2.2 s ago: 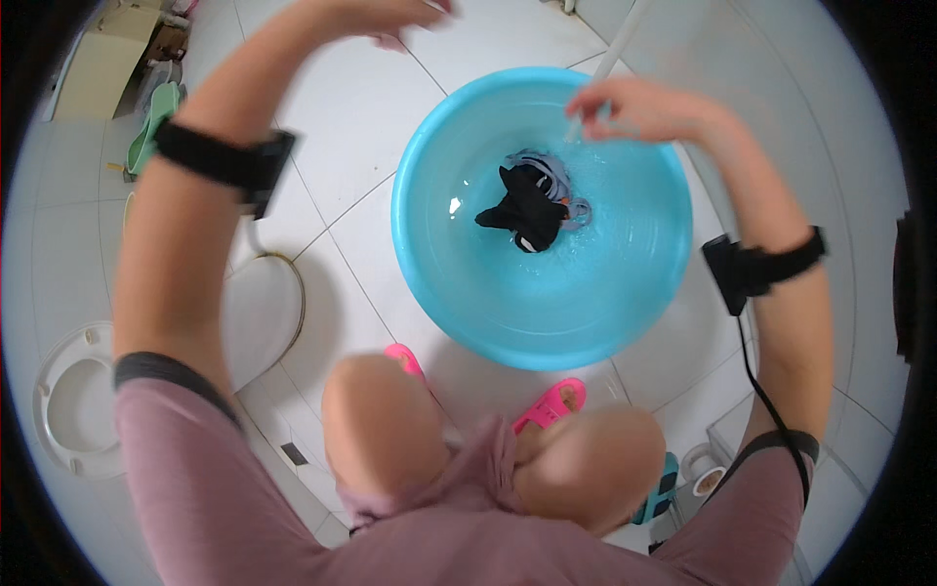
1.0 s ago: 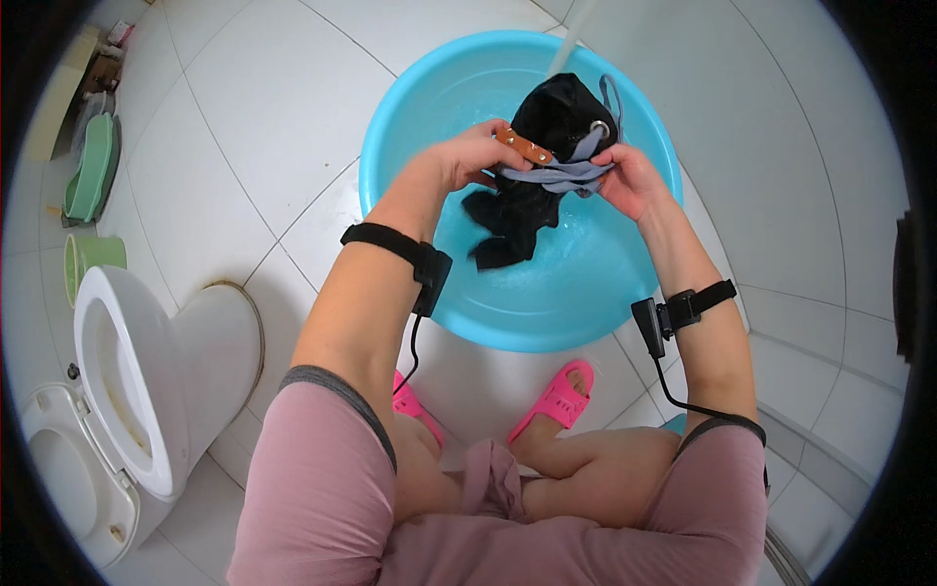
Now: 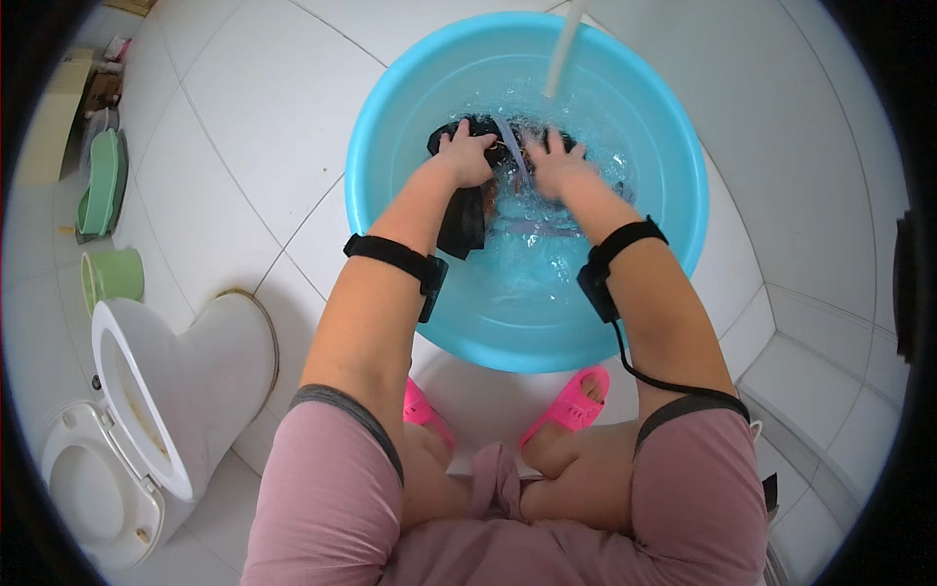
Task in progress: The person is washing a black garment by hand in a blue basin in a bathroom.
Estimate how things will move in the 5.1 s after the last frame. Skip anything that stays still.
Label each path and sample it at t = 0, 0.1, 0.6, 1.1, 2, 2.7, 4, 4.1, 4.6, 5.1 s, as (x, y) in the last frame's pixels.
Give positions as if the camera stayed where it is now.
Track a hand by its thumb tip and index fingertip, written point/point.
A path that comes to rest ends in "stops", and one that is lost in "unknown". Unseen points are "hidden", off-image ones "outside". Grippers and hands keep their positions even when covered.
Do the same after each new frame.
black garment with grey-blue straps: (498, 161) (501, 162) (522, 174) (555, 152) (627, 96) (570, 155) (489, 127) (500, 126) (523, 152) (513, 161)
left hand: (490, 179)/(494, 140) (488, 166)/(488, 135) (481, 175)/(480, 126) (511, 138)/(501, 122) (542, 91)/(540, 94) (500, 111)/(500, 82) (458, 179)/(454, 153) (473, 187)/(466, 162) (468, 149)/(461, 141) (459, 126)/(448, 116)
right hand: (540, 178)/(528, 135) (537, 175)/(529, 139) (547, 176)/(532, 152) (671, 151)/(653, 116) (741, 27)/outside (605, 87)/(591, 79) (572, 180)/(543, 143) (563, 191)/(536, 157) (581, 146)/(590, 130) (587, 153)/(599, 130)

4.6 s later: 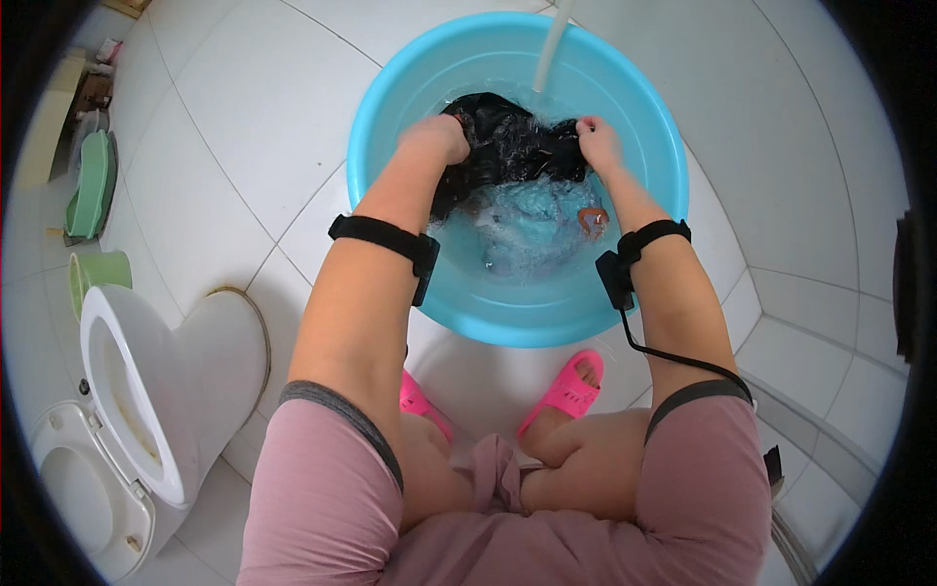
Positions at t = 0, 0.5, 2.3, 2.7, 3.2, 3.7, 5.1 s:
black garment with grey-blue straps: (505, 146) (497, 154) (477, 185) (478, 164) (483, 159) (486, 156) (504, 153)
left hand: (453, 146)/(446, 139) (445, 122)/(434, 114) (454, 92)/(436, 71) (456, 91)/(439, 70) unknown
right hand: (559, 140)/(567, 126) (565, 147)/(575, 125) (515, 157)/(510, 141) (446, 214)/(426, 195) (439, 222)/(419, 202) (443, 218)/(425, 194) (598, 128)/(597, 112)

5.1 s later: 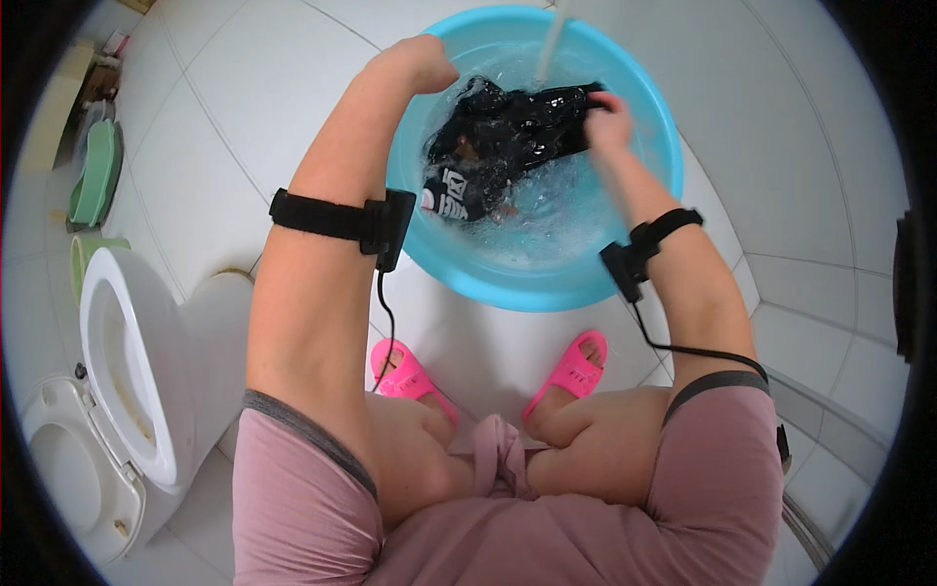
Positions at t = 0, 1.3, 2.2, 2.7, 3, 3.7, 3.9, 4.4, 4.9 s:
black garment with grey-blue straps: (501, 139) (467, 138) (504, 56) (500, 99) (499, 126) (491, 145) (503, 151) (492, 152) (495, 150)
left hand: (453, 76)/(439, 58) (456, 89)/(446, 68) (482, 48)/(477, 42) (487, 44)/(474, 27) (464, 76)/(444, 69) (458, 96)/(441, 93) (459, 92)/(442, 89) (473, 80)/(455, 74) (466, 42)/(445, 33)
right hand: (589, 113)/(588, 98) (470, 184)/(456, 175) unknown

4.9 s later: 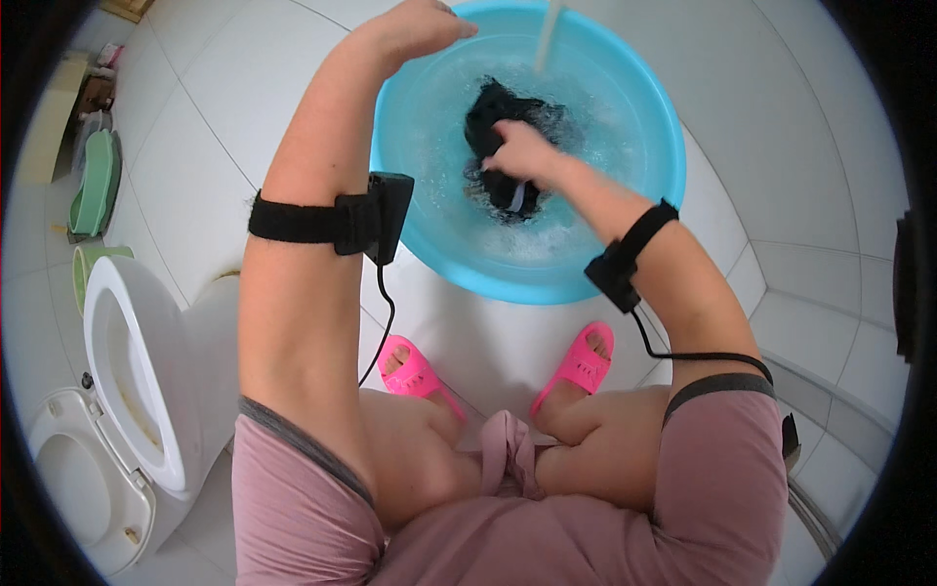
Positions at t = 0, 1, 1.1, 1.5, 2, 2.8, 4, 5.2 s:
black garment with grey-blue straps: (505, 144) (496, 135) (471, 149) (504, 128) (497, 133) (504, 165) (504, 179) (522, 152)
left hand: (475, 34)/(453, 25) (480, 50)/(460, 40) (473, 51)/(452, 41) (481, 61)/(459, 52) (492, 70)/(471, 62) (494, 174)/(491, 114) (492, 166)/(494, 146) outside
right hand: (502, 152)/(503, 130) (483, 177)/(480, 154) (495, 166)/(492, 146) (498, 149)/(492, 132) (503, 124)/(493, 106) (526, 185)/(514, 125) (535, 183)/(516, 148) unknown

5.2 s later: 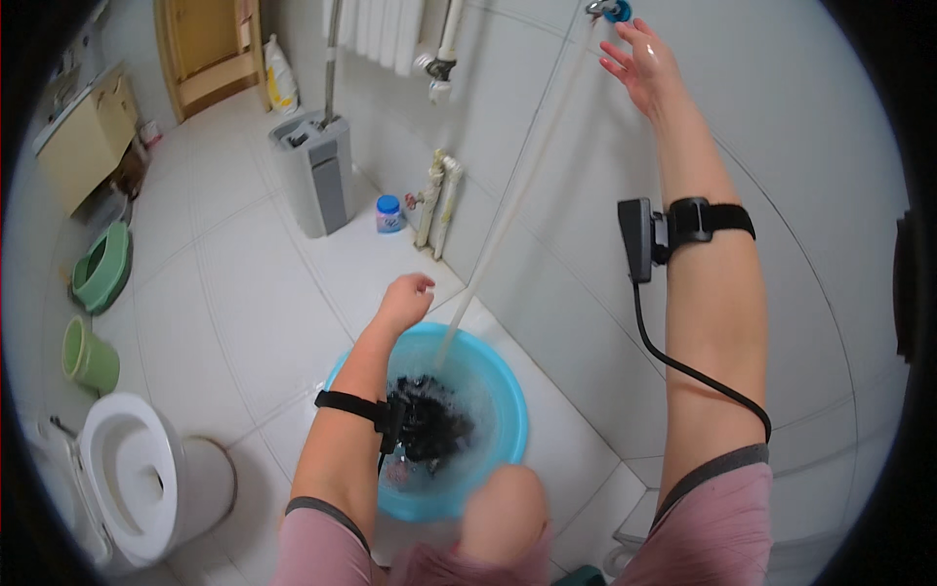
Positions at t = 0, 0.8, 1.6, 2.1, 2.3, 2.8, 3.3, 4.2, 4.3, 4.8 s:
black garment with grey-blue straps: (427, 422) (427, 422) (398, 425) (432, 430) (441, 417) (435, 412) (432, 424) (424, 409) (428, 410) (434, 401)
left hand: (426, 291)/(427, 282) (412, 311)/(415, 303) (394, 379)/(383, 368) (407, 403)/(402, 395) (412, 387)/(411, 379) (402, 377)/(403, 357) (420, 392)/(400, 378) (412, 341)/(429, 342) (411, 343)/(426, 341) (417, 345)/(424, 356)
right hand: (615, 29)/(633, 22) (516, 130)/(531, 91) (408, 428)/(408, 400) (463, 425)/(464, 413) (483, 414)/(477, 398) (453, 409)/(461, 371) (427, 418)/(434, 382) (403, 373)/(423, 347) (406, 365)/(422, 349) (452, 356)/(440, 359)

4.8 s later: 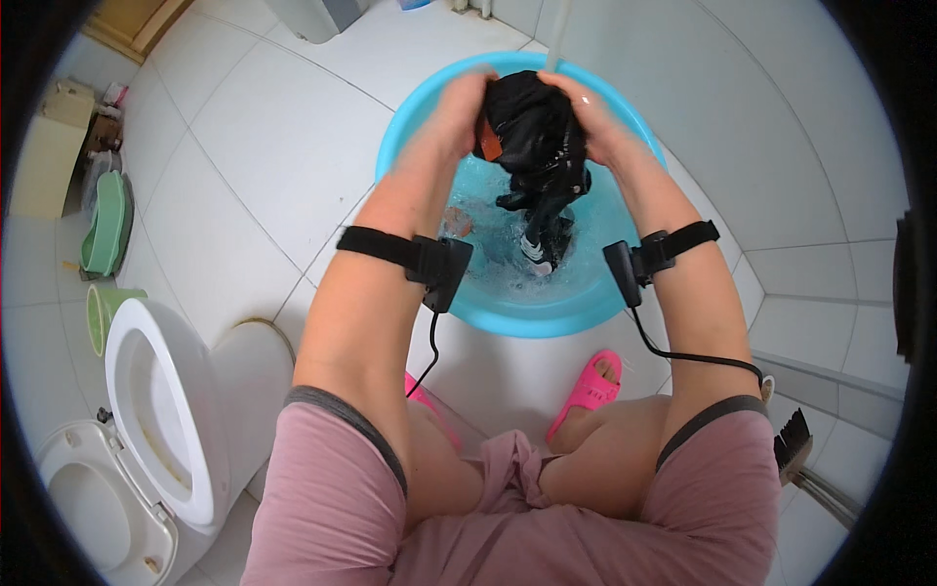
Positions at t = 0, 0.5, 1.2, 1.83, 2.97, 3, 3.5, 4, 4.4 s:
black garment with grey-blue straps: (533, 146) (530, 185) (553, 145) (544, 134) (547, 176) (550, 170) (555, 178) (538, 209) (538, 199)
left hand: (492, 71)/(504, 87) (521, 93)/(521, 82) (516, 80)/(517, 77) (523, 73)/(501, 70) (492, 153)/(492, 134) (484, 156)/(485, 138) (570, 119)/(582, 114) (528, 222)/(533, 175) (535, 194)/(533, 171)
right hand: (548, 73)/(528, 87) (529, 117)/(521, 100) (583, 73)/(565, 75) (615, 131)/(613, 91) (586, 141)/(586, 139) (597, 123)/(595, 121) (567, 127)/(564, 99) (555, 217)/(548, 172) (561, 199)/(559, 192)

